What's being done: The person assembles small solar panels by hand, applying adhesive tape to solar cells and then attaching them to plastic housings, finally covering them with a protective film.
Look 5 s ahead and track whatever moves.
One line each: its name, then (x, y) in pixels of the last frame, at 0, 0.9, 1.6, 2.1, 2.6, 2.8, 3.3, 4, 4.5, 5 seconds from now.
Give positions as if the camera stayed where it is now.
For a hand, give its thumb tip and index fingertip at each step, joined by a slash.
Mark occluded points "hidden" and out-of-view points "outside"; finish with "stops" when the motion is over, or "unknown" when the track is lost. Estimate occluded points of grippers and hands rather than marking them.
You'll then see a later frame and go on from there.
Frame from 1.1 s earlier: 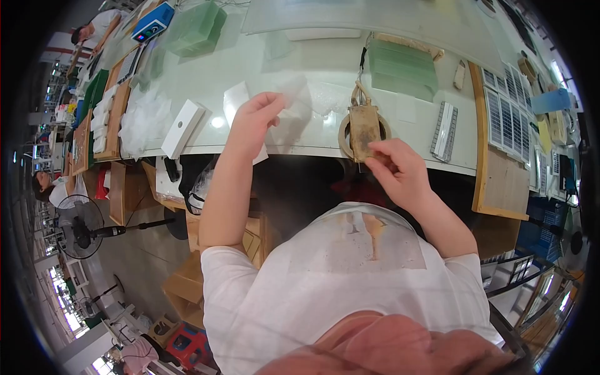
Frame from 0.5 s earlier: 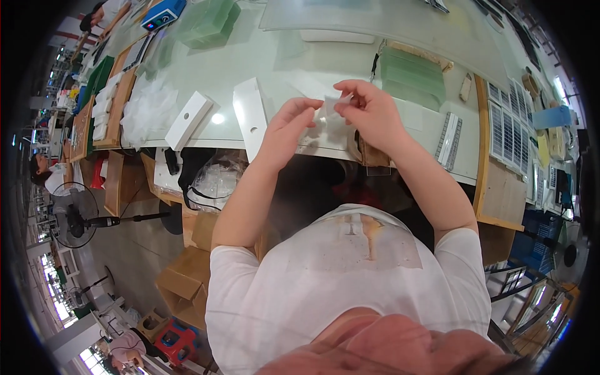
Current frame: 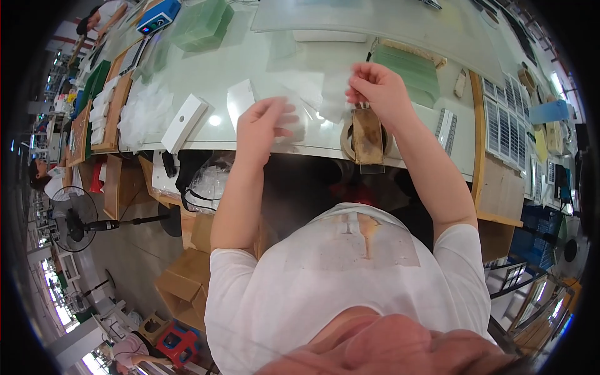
translucent film sheet: (335, 96) (368, 136) (365, 138) (367, 130) (369, 134) (369, 134) (369, 134) (369, 134) hidden hidden
gray solar cell strip with white tape: (446, 131) (446, 131) (446, 131) (446, 131) (446, 131) (442, 138) (441, 137) (426, 126) (374, 147) (369, 137)
left hand: (281, 103)/(286, 101) (358, 118)/(351, 118) (359, 123)/(347, 123) (360, 117)/(344, 112) (364, 180)/(366, 169) (361, 178)/(363, 171) (362, 175)/(364, 171) (358, 171)/(359, 167) (356, 182)/(364, 176) (354, 178)/(360, 171)
right hand: (350, 78)/(350, 71) (379, 154)/(384, 137) (372, 162)/(379, 145) (374, 156)/(382, 137) (448, 134)/(457, 112) (445, 130)/(453, 111) (449, 124)/(455, 112) (446, 109)/(446, 99) (380, 119)/(382, 112) (372, 106)/(371, 100)

